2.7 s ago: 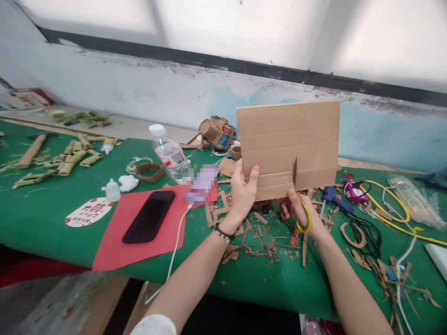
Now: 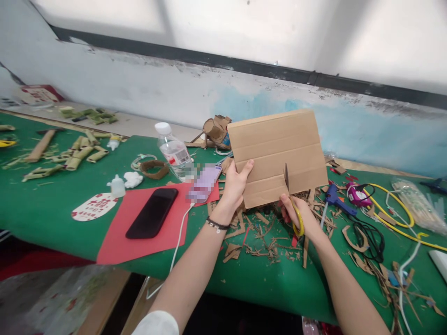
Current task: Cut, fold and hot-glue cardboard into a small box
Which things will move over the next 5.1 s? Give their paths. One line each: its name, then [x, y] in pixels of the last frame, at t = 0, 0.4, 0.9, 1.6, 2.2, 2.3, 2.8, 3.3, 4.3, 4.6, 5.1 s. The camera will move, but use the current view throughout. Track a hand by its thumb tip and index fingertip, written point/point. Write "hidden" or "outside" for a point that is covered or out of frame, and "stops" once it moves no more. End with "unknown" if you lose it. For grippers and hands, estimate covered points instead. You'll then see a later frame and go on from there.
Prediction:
brown cardboard sheet: [278, 157] [278, 151] [284, 149] [288, 149] [285, 150] [285, 149] [289, 151] [288, 152] [290, 152] [295, 163] [300, 161]
yellow-handled scissors: [291, 201] [292, 200] [295, 200] [293, 201] [294, 197] [294, 197] [295, 198] [295, 197] [295, 197] [296, 198] [299, 196]
left hand: [253, 159]/[248, 153] [255, 160]/[250, 151] [261, 164]/[260, 156] [263, 166]/[260, 155] [262, 165]/[259, 155] [262, 164]/[258, 155] [266, 167]/[264, 160] [266, 167]/[263, 161] [267, 167]/[264, 162] [272, 172]/[269, 165] [275, 174]/[273, 168]
right hand: [280, 194]/[283, 211] [281, 193]/[281, 210] [284, 193]/[287, 212] [285, 194]/[284, 213] [283, 191]/[291, 209] [282, 192]/[290, 209] [286, 192]/[287, 211] [284, 191]/[290, 214] [282, 191]/[288, 212] [287, 190]/[283, 209] [287, 188]/[286, 203]

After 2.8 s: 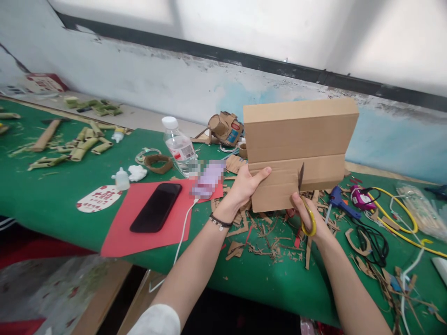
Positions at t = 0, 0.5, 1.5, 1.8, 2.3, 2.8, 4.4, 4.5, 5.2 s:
brown cardboard sheet: [298, 152] [297, 153] [298, 153] [303, 164] [309, 162] [299, 161] [296, 170] [299, 171] [302, 171]
left hand: [274, 167]/[271, 159] [274, 166]/[270, 160] [275, 167]/[271, 161] [279, 172]/[276, 165] [282, 174]/[279, 168] [270, 163]/[270, 156] [273, 164]/[268, 158] [276, 167]/[272, 159] [277, 168]/[274, 160]
right hand: [292, 192]/[292, 211] [290, 192]/[295, 215] [288, 191]/[293, 213] [293, 191]/[288, 210] [293, 189]/[290, 203] [288, 193]/[295, 209] [286, 193]/[290, 208] [291, 191]/[281, 198] unknown

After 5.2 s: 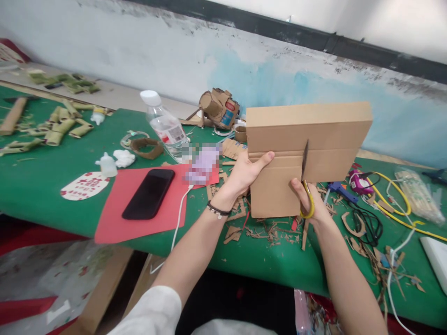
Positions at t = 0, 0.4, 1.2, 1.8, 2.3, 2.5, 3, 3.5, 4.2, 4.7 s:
brown cardboard sheet: [304, 154] [303, 154] [291, 151] [288, 150] [285, 152] [286, 151] [283, 154] [283, 155] [267, 129] [272, 110]
yellow-handled scissors: hidden hidden [300, 178] [297, 176] [299, 175] [298, 175] [295, 177] [293, 178] [297, 183] [332, 172]
left hand: [277, 151]/[273, 143] [276, 151]/[273, 145] [265, 144]/[263, 141] [247, 131]/[252, 129] [239, 127]/[250, 132] [243, 130]/[247, 131] [241, 132]/[243, 139] [240, 130]/[244, 134] [236, 128]/[230, 123] [241, 136]/[250, 128]

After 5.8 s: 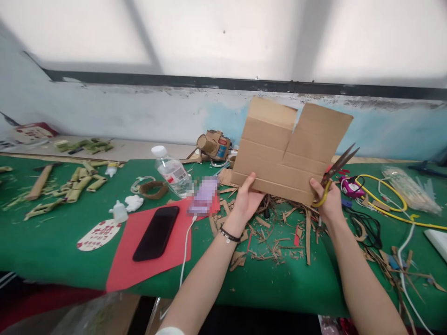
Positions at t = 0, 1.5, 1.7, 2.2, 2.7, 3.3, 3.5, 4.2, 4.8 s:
brown cardboard sheet: [288, 154] [263, 147] [263, 147] [264, 147] [264, 145] [265, 144] [265, 144] [275, 144] [275, 147]
yellow-handled scissors: [331, 174] [280, 202] [281, 201] [280, 202] [280, 202] [279, 201] [279, 201] [283, 198] [284, 199]
right hand: [309, 181]/[315, 183] [270, 207]/[274, 212] [270, 204]/[274, 212] [269, 201]/[273, 211] [269, 201]/[271, 211] [268, 203]/[275, 213] [266, 203]/[274, 213] [271, 198]/[270, 208] [273, 198]/[270, 208]

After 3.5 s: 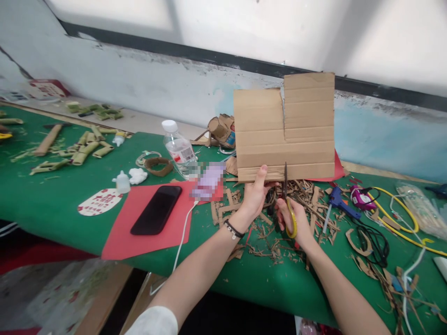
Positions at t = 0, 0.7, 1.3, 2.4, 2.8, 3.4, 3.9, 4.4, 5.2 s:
brown cardboard sheet: [285, 136] [296, 139] [295, 142] [297, 145] [299, 143] [298, 145] [299, 144] [297, 146] [293, 149]
yellow-handled scissors: [287, 200] [293, 198] stops
left hand: [268, 165]/[266, 161] [276, 169]/[267, 161] [277, 170]/[269, 164] [280, 172]/[273, 169] [280, 172]/[276, 172] [279, 172]/[273, 167] [279, 172]/[273, 167] unknown
right hand: [274, 200]/[280, 211] [280, 196]/[276, 205] [282, 196]/[276, 206] [286, 192]/[277, 204] [286, 191]/[275, 204] [281, 192]/[278, 207] [285, 191]/[274, 203] [289, 191]/[278, 200] [288, 192]/[287, 209]

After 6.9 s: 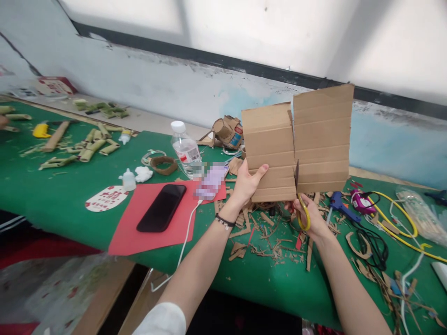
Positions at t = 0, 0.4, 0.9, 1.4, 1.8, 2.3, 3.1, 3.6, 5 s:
brown cardboard sheet: [295, 149] [296, 147] [295, 145] [302, 153] [302, 152] [301, 153] [276, 139] [284, 157] [296, 180]
yellow-handled scissors: [299, 195] [298, 195] [298, 195] [302, 194] [304, 194] [302, 194] [294, 207] [296, 214] [296, 214]
left hand: [270, 163]/[262, 156] [269, 163]/[261, 155] [268, 162]/[261, 155] [276, 168]/[268, 157] [276, 167]/[268, 159] [274, 166]/[266, 158] [252, 155]/[243, 150] [263, 161]/[261, 156] [275, 170]/[270, 161]

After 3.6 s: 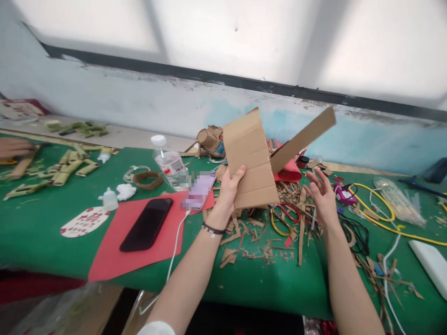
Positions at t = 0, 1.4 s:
brown cardboard sheet: [264, 160] [277, 180]
left hand: [244, 166]/[244, 161] [256, 173]/[253, 165]

